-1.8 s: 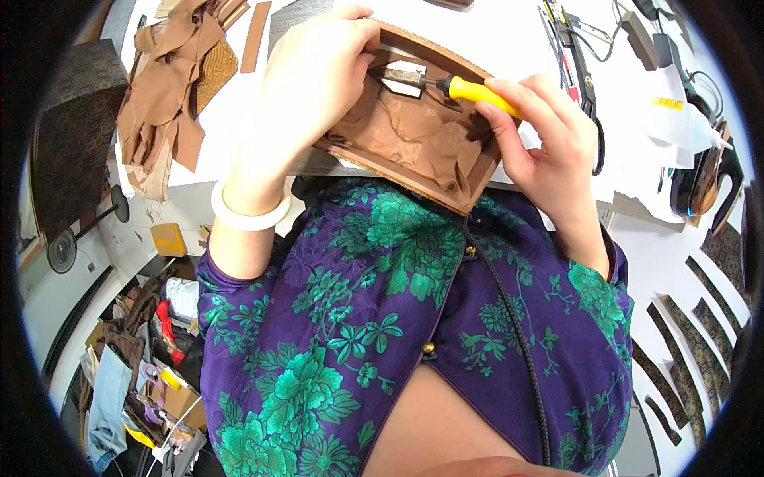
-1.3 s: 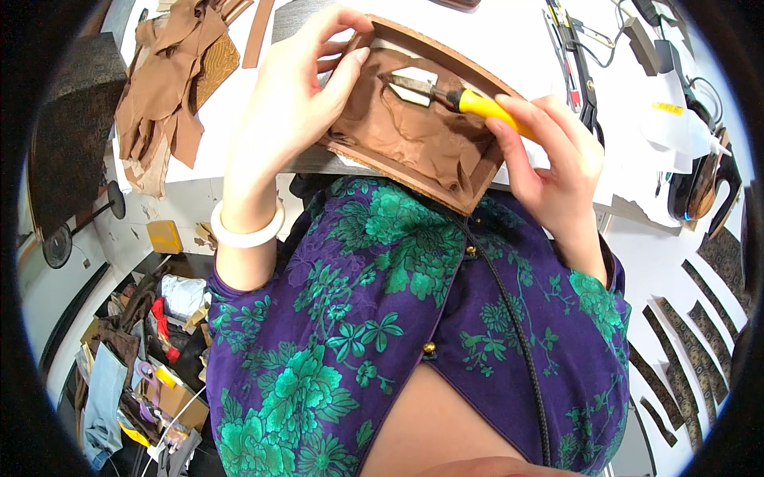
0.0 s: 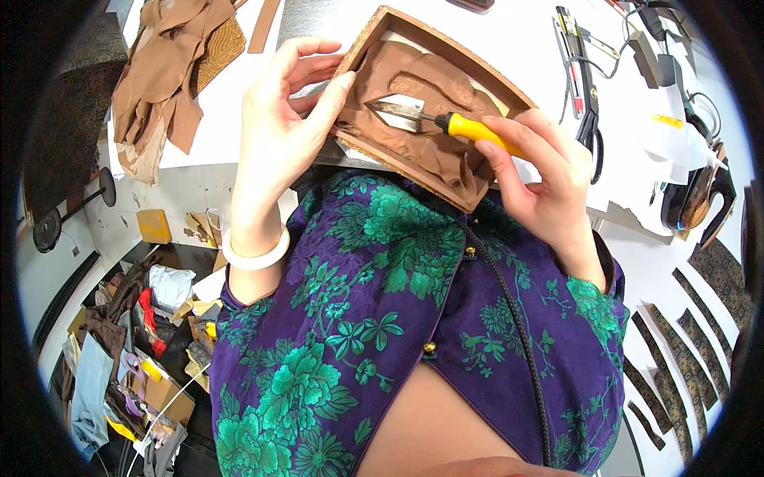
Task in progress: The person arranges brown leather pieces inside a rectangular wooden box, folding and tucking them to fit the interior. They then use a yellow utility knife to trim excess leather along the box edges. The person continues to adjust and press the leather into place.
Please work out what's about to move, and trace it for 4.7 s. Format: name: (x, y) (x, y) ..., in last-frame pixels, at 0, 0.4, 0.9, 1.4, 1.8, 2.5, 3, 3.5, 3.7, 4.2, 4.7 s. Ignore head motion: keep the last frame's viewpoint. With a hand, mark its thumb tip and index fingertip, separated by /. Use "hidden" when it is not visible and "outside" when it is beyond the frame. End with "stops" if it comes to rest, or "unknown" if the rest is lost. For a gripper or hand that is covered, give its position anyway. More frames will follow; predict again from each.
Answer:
rectangular wooden box with brown lining: (424, 112) (425, 110) (426, 110) (422, 113) (424, 114) (424, 115) (418, 111) (418, 113) (421, 111) (418, 94) (412, 97)
yellow-handled mini iron tool: (460, 126) (484, 101) (482, 108) (482, 111) (483, 110) (472, 99) (481, 103) (483, 93) (491, 105) (481, 96) (471, 87)
left hand: (348, 78)/(336, 46) (361, 69)/(347, 41) (349, 80)/(334, 61) (369, 60)/(370, 50) (367, 62)/(363, 56) (365, 58)/(362, 53) (354, 59)/(352, 53) (346, 86)/(334, 75) (368, 62)/(360, 37) (365, 49)/(359, 27) (359, 37)/(356, 33)
right hand: (476, 147)/(484, 121) (504, 123)/(512, 102) (505, 128)/(513, 108) (506, 129)/(512, 107) (506, 127)/(513, 106) (494, 118)/(504, 96) (505, 123)/(514, 102) (514, 108)/(512, 84) (516, 120)/(522, 101) (505, 113)/(515, 94) (497, 105)/(502, 84)

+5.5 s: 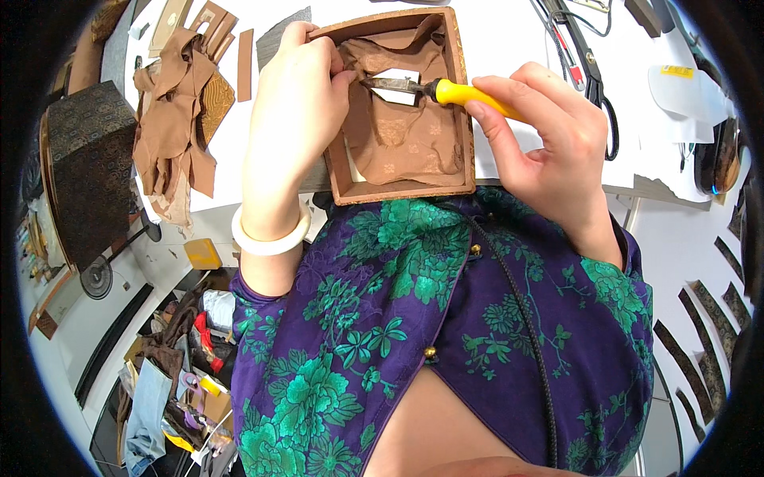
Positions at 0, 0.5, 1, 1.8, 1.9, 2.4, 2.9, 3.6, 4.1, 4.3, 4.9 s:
rectangular wooden box with brown lining: (396, 109) (394, 110) (395, 108) (398, 108) (401, 110) (412, 126) stops
yellow-handled mini iron tool: (446, 92) (444, 92) (435, 86) (432, 73) (434, 81) (437, 110) (444, 118) (439, 106) (440, 101) (435, 101) (444, 93)
left hand: (342, 72)/(327, 66) (336, 67)/(325, 61) (332, 64)/(324, 59) (333, 53)/(327, 46) (329, 57)/(328, 53) (336, 96)/(333, 81) (346, 77)/(348, 71) (347, 72)/(351, 63) (347, 70)/(354, 58) (357, 86)/(353, 45) (355, 75)/(359, 41)
right hand: (471, 107)/(482, 89) (468, 108)/(480, 88) (465, 98)/(466, 79) (465, 89)/(463, 69) (466, 92)/(462, 70) (469, 120)/(463, 95) (475, 126)/(469, 103) (470, 115)/(466, 93) (468, 106)/(462, 83) (468, 111)/(461, 87) (475, 107)/(472, 81)

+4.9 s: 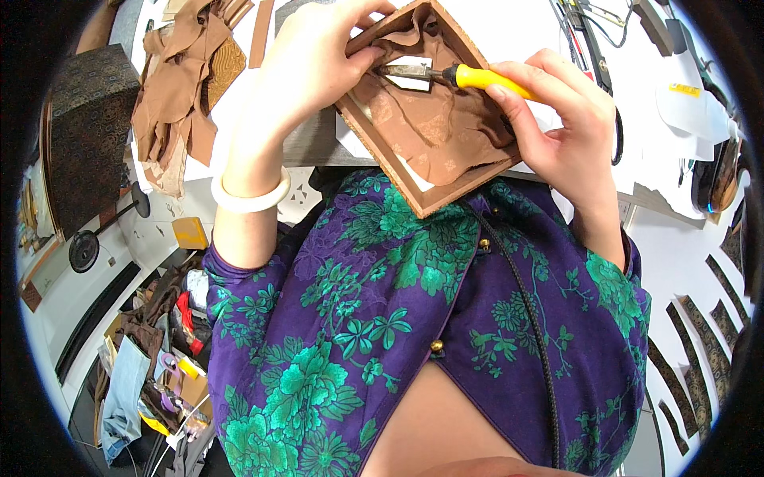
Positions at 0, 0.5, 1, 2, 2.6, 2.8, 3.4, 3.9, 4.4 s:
rectangular wooden box with brown lining: (426, 107) (420, 107) (411, 102) (414, 104) (409, 101) (406, 98) (417, 88) (415, 77) (378, 82)
yellow-handled mini iron tool: (466, 76) (480, 103) (446, 83) (476, 91) hidden hidden hidden hidden hidden
left hand: (377, 51)/(385, 18) (347, 60)/(349, 25) (333, 70)/(321, 27) (359, 46)/(347, 27) (337, 88)/(321, 47) (333, 92)/(319, 64) (333, 100)/(316, 70) (331, 93)/(289, 76) (310, 90)/(302, 62)
right hand: (495, 93)/(495, 68) (508, 114)/(510, 92) (473, 94)/(475, 74) (508, 104)/(510, 82) unknown

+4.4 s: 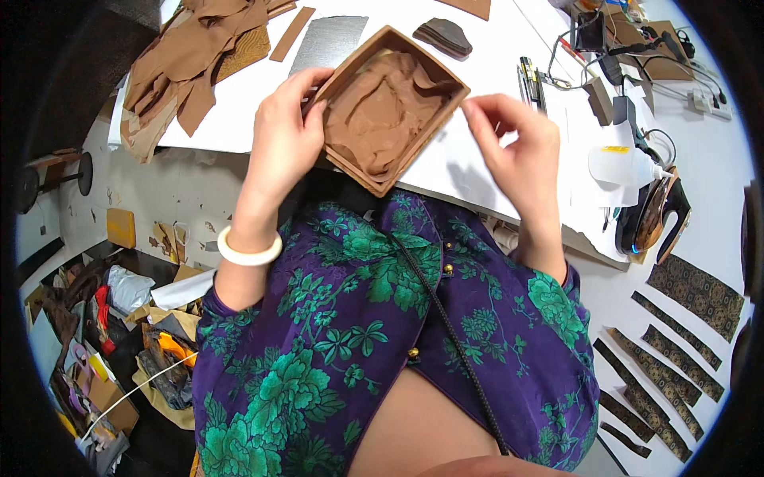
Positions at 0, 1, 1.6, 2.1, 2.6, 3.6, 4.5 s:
rectangular wooden box with brown lining: (384, 111) (413, 115) (415, 114) (424, 113) (418, 114) (417, 113) (399, 100)
left hand: (326, 98)/(330, 72) (393, 144)/(393, 129) (384, 127)/(391, 112) (380, 125)/(367, 75) (374, 193)/(345, 49) (373, 193)/(338, 40) (350, 192)/(291, 43)
right hand: (459, 110)/(462, 113) (440, 129)/(438, 121) (462, 119)/(440, 110) (490, 99)/(496, 88) (476, 102)/(500, 97) (421, 79)/(429, 53) (436, 157)/(437, 65)

